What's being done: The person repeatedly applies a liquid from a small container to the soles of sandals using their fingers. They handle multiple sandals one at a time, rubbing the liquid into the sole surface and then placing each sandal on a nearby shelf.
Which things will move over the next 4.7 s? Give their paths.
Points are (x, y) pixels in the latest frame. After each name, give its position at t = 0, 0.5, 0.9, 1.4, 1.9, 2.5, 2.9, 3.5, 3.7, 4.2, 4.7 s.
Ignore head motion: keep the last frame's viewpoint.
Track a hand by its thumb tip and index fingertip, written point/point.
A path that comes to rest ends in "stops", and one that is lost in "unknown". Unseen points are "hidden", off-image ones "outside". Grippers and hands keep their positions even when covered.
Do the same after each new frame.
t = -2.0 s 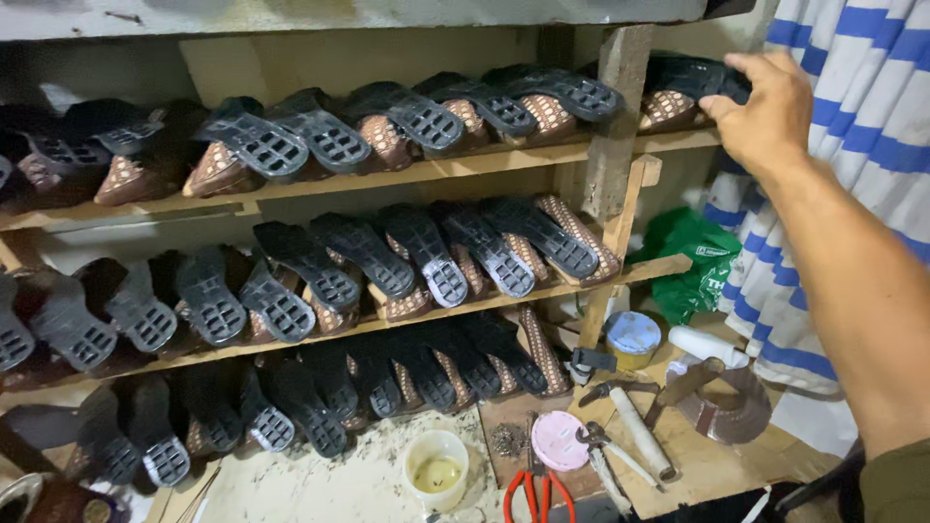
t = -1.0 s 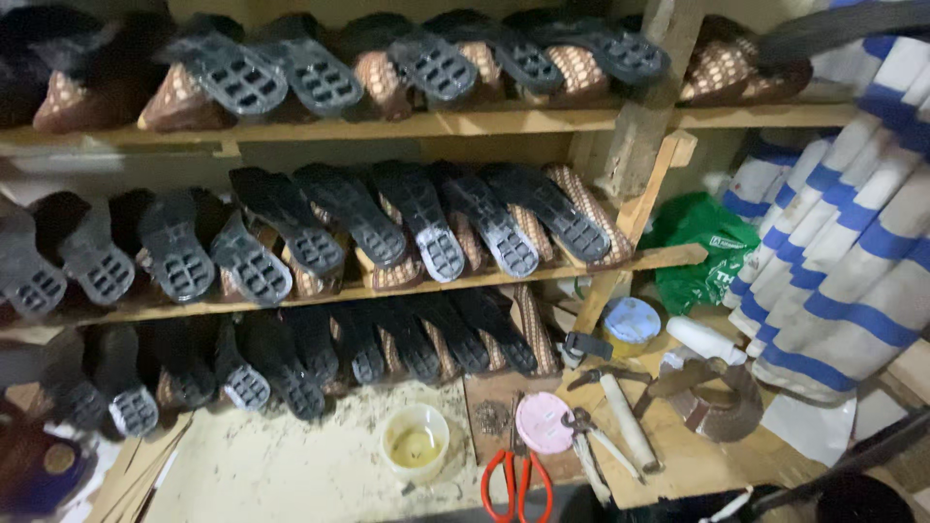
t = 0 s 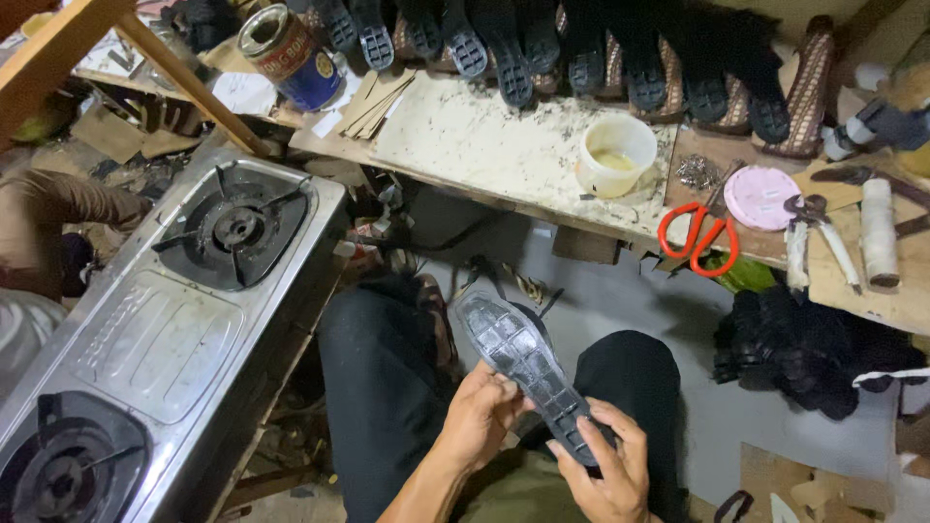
black rubber sandal sole: (529, 373) (533, 382) (503, 363) (445, 138) (468, 170) (454, 354) (435, 359) (442, 366) (440, 366) (479, 366) (495, 396)
black rubber sandal sole: (526, 369) (530, 376) (504, 355) (439, 127) (475, 152) stops
left hand: (511, 381)/(526, 352) (521, 376)/(529, 366) (465, 337)/(499, 351) (425, 283)/(445, 256) (421, 320)/(454, 322) (457, 334)/(471, 320) (454, 353)/(460, 328) (450, 362)/(461, 356) (437, 357)/(452, 349) (474, 346)/(491, 329) (491, 386)/(512, 373)
right hand: (556, 441)/(579, 421) (543, 455)/(559, 444) (525, 443)/(538, 405) (499, 216)/(503, 164) (504, 212)/(503, 182) (490, 392)/(498, 330) (548, 330)/(550, 293) (569, 194)/(593, 164) (605, 138)/(619, 160) (569, 327)/(549, 297) (565, 337)/(522, 319)

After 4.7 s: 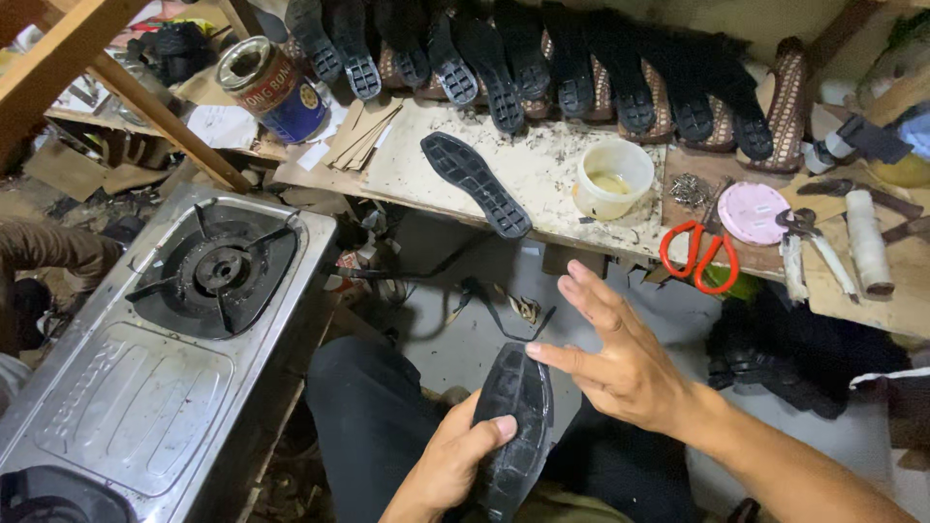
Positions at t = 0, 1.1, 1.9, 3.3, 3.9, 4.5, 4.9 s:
black rubber sandal sole: (510, 431) (497, 398) (506, 398) (476, 349) (514, 409) (474, 396) (473, 393)
left hand: (506, 421)/(525, 405) (478, 364)/(495, 352) (502, 412)/(514, 374) (509, 403)/(500, 361) (515, 438)/(520, 384) (478, 412)/(475, 377) (467, 401)/(470, 363)
right hand: (577, 364)/(536, 350) (557, 420)/(525, 413) (554, 407)/(517, 381) (552, 407)/(560, 340) (551, 357)/(542, 290) (565, 198)/(585, 189) (630, 151)/(628, 182)

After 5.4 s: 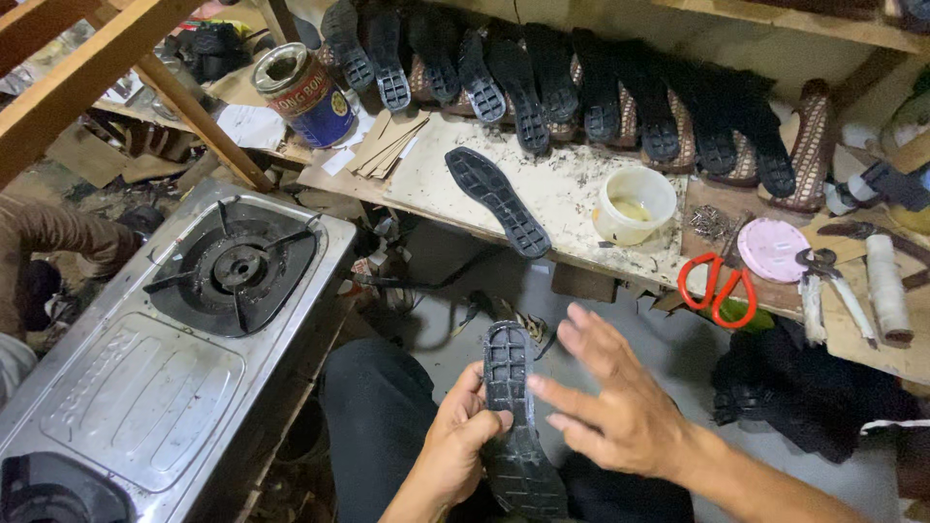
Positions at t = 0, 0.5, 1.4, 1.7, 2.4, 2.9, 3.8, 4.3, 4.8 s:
black rubber sandal sole: (516, 424) (522, 445) (521, 428) (525, 431) (494, 416) (485, 427) (517, 415) (517, 414) (510, 387)
left hand: (508, 417)/(514, 366) (514, 439)/(522, 383) (509, 441)/(518, 386) (514, 440)/(524, 384) (498, 443)/(496, 383) (483, 452)/(484, 401) (513, 443)/(520, 387) (515, 445)/(519, 375) (516, 419)/(513, 357)
right hand: (561, 411)/(537, 375) (579, 395)/(541, 382) (565, 411)/(543, 383) (581, 408)/(548, 384) (584, 341)/(579, 299) (590, 228)/(606, 215) (577, 429)/(546, 404) (590, 423)/(553, 406) (580, 434)/(548, 422)

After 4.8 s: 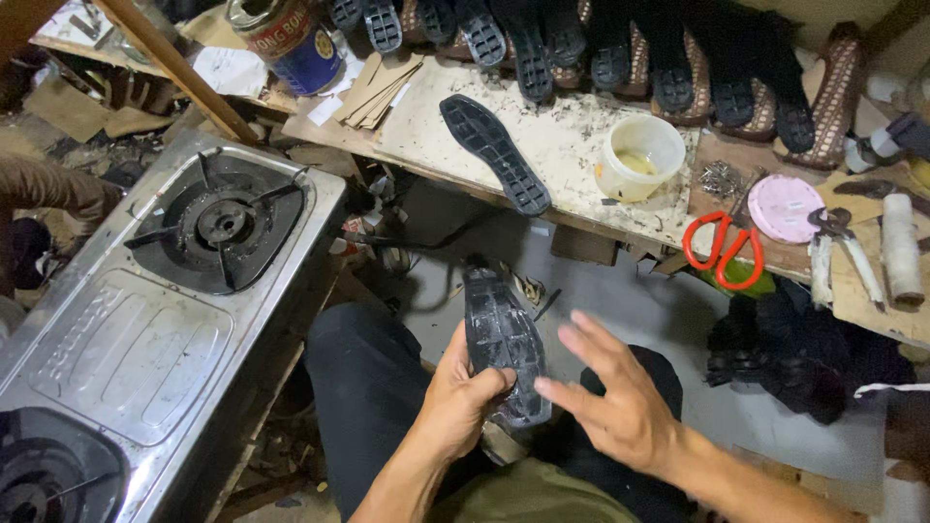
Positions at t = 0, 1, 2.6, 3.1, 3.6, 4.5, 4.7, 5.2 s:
black rubber sandal sole: (504, 346) (565, 445) outside outside hidden hidden hidden hidden
black rubber sandal sole: (496, 153) (496, 153) (496, 153) (496, 153) (496, 153) (471, 266) (433, 287) (452, 326)
left hand: (510, 377)/(508, 316) (508, 488)/(559, 442) unknown
right hand: (572, 391)/(541, 380) (628, 450)/(585, 381) unknown

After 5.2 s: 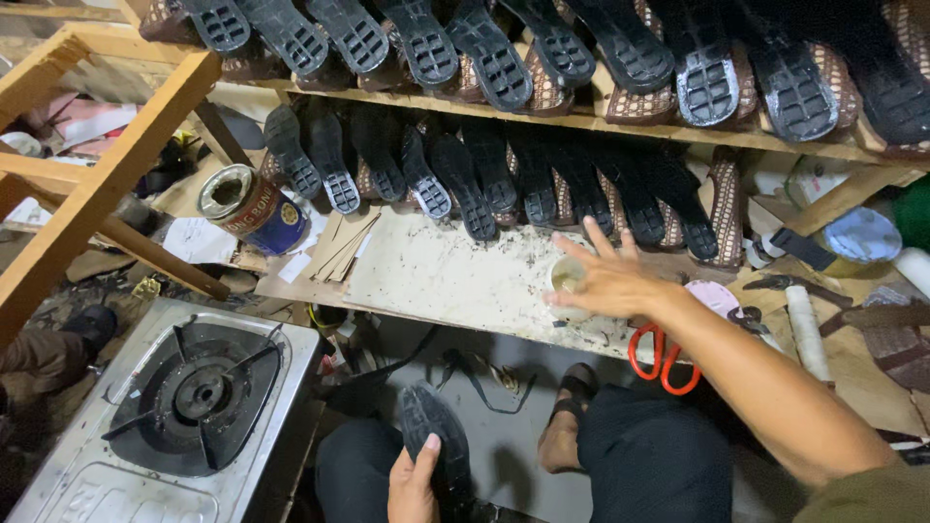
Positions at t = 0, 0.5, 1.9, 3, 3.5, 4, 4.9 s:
black rubber sandal sole: (437, 447) (476, 433) (505, 421) hidden hidden (473, 363) (518, 414)
left hand: (432, 441)/(438, 422) (478, 426)/(482, 402) (498, 404)/(506, 382) unknown
right hand: (554, 295)/(570, 292) (599, 322)/(587, 328) (567, 435)/(534, 429) unknown

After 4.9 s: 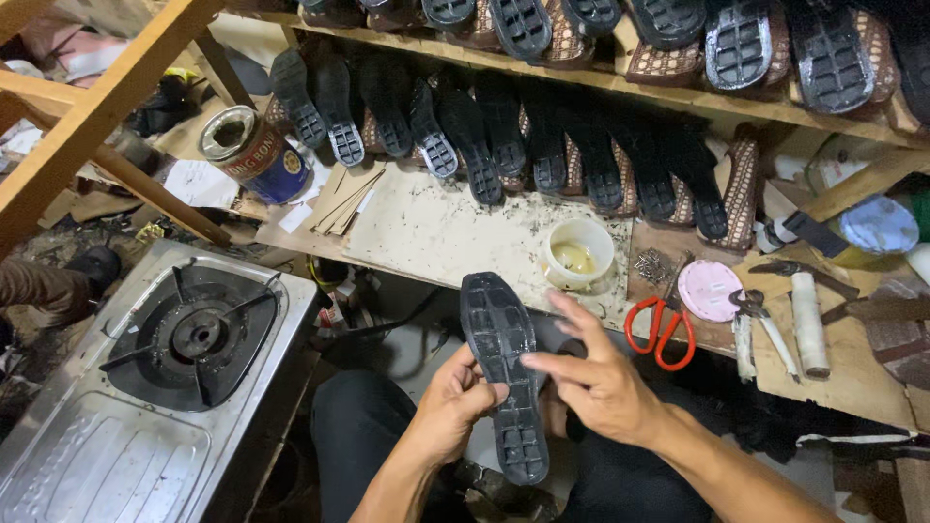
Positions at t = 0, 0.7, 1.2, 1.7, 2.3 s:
black rubber sandal sole: (507, 375) (494, 365) (476, 332) (461, 334) (519, 423)
left hand: (500, 389)/(507, 347) (486, 397)/(499, 342) (478, 361)/(477, 310) (491, 371)/(470, 326) (463, 438)/(500, 404)
right hand: (559, 382)/(529, 369) (548, 387)/(522, 370) (554, 381)/(529, 376) (543, 389)/(538, 326) (568, 372)/(562, 304)

